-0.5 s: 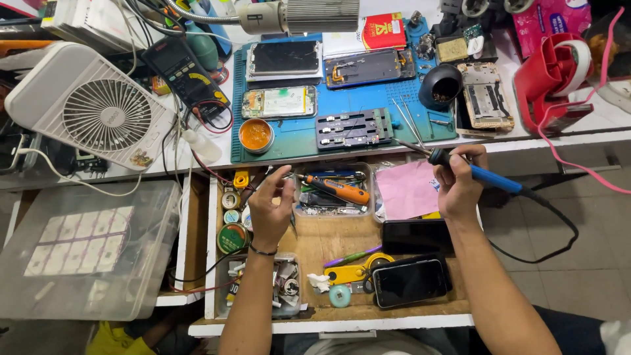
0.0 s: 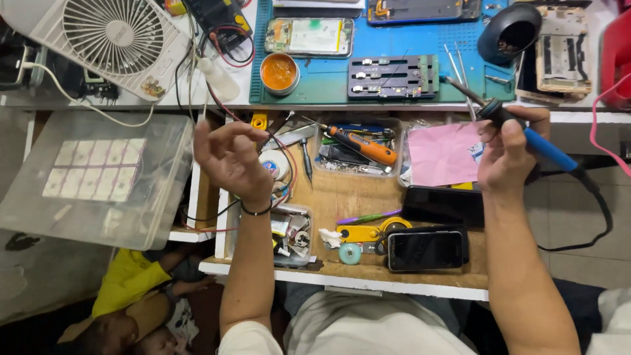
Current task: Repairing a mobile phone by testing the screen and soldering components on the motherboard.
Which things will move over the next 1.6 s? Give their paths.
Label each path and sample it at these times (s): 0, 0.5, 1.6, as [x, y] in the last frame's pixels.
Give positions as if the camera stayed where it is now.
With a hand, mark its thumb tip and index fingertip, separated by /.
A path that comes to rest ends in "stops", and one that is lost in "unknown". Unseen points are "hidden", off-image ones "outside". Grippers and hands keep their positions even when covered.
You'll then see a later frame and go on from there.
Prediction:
left hand: [244, 138]/[215, 121] [214, 161]/[214, 147] [242, 143]/[239, 148]

